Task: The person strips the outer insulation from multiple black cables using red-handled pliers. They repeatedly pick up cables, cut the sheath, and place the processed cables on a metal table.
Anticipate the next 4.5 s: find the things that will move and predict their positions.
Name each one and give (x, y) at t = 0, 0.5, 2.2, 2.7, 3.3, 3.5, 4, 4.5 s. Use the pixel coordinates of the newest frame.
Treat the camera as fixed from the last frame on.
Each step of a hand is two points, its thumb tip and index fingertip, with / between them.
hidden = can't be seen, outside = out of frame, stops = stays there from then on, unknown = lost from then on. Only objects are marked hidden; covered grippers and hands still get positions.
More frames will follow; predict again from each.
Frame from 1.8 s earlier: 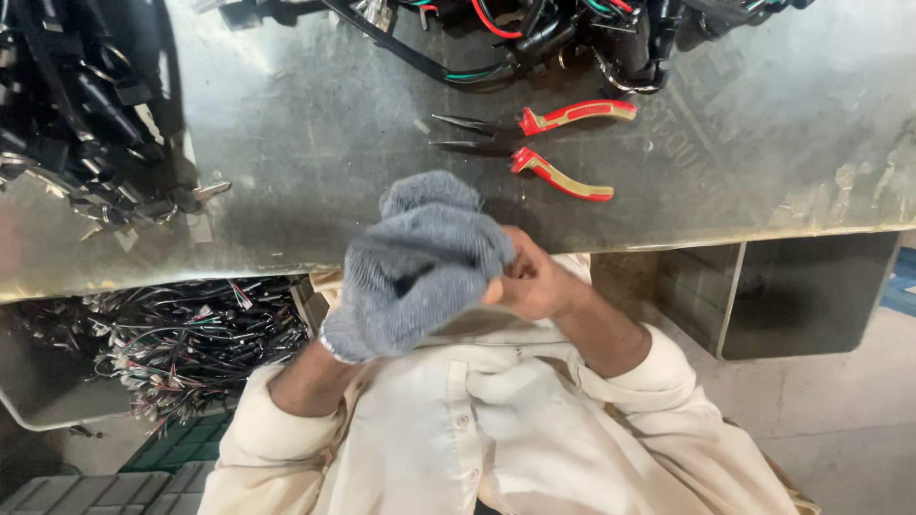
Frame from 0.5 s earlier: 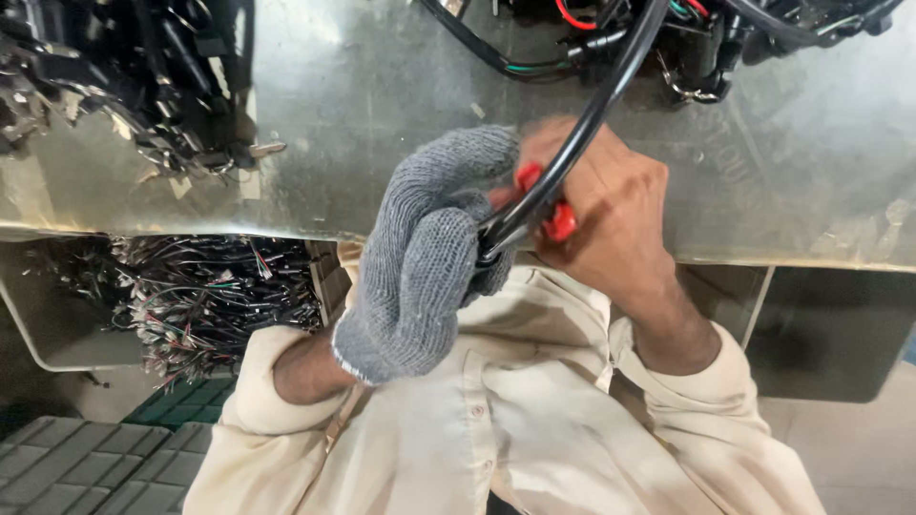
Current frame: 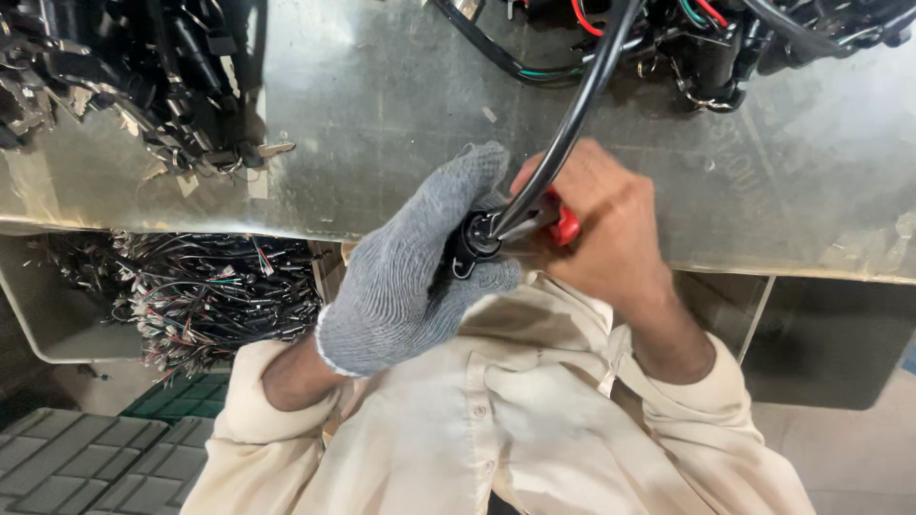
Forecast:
red-handled pliers: (557, 217) (556, 237) (568, 150) stops
black cable with ignition switch: hidden hidden hidden (763, 289) (448, 241) (506, 197) (643, 163) (657, 333)
left hand: (515, 276)/(482, 166) (504, 263)/(488, 185) (220, 67)/outside (722, 323)/(747, 240) (447, 203)/(446, 159) (516, 236)/(526, 200) (602, 263)/(545, 167) (675, 366)/(683, 325)
right hand: (509, 224)/(524, 191) (524, 225)/(553, 206) (752, 39)/outside outside (490, 288)/(500, 266) (512, 267)/(511, 242) (571, 214)/(604, 213) (823, 359)/(661, 241)

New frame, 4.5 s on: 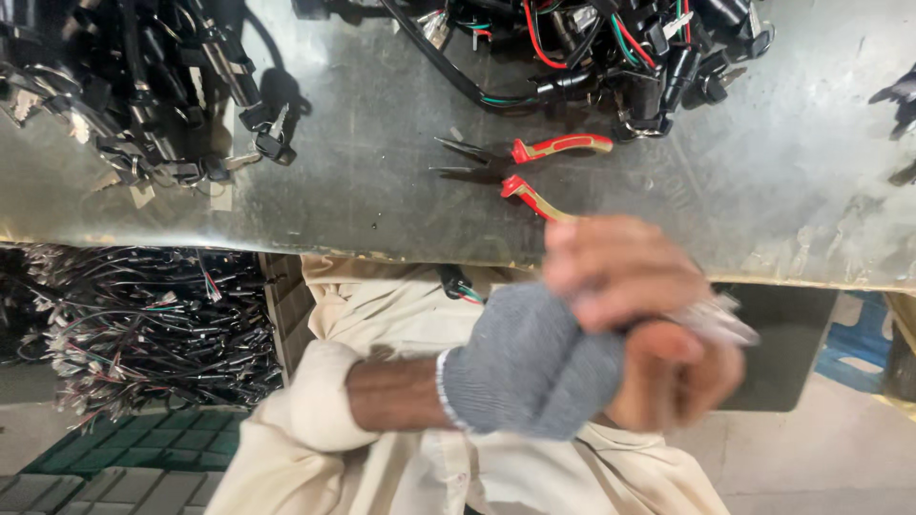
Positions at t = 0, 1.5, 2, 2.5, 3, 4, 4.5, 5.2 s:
red-handled pliers: (521, 169) (521, 169) (521, 169) (521, 169) (521, 169) (521, 169) (521, 169) (529, 221)
black cable with ignition switch: (608, 322) (361, 208) (328, 275) (343, 226) (350, 151) (470, 230) (447, 104) (609, 235)
left hand: (624, 358)/(629, 321) (481, 221)/(483, 193) (508, 265)/(496, 215) (512, 257)/(494, 178) (493, 254)/(488, 203) (494, 292)/(501, 276) (436, 193)/(444, 157) (479, 279)/(488, 218)
right hand: (734, 311)/(608, 233) (521, 242)/(520, 193) (527, 252)/(523, 208) (519, 263)/(535, 221) (519, 245)/(505, 232) (492, 310)/(463, 265) (481, 248)/(554, 153) (489, 233)/(511, 199)

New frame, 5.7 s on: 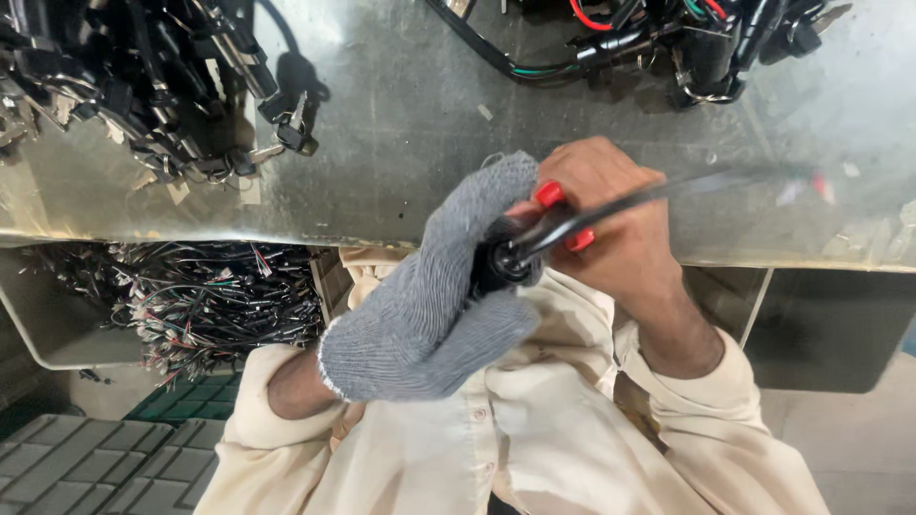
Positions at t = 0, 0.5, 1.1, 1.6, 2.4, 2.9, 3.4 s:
red-handled pliers: (564, 217) (560, 239) (581, 252) (577, 247) (569, 242) (563, 240) (585, 151)
black cable with ignition switch: (623, 205) (640, 162) (656, 183) (637, 160) (648, 246) (601, 182) hidden
left hand: (510, 312)/(514, 215) (540, 294)/(513, 188) (549, 307)/(528, 195) (504, 264)/(518, 194) (541, 351)/(557, 223) (509, 254)/(517, 162) unknown
right hand: (502, 214)/(545, 196) (523, 235)/(540, 211) (543, 241)/(573, 230) (554, 233)/(580, 219) (492, 238)/(546, 217) (541, 221)/(560, 206) (688, 24)/outside

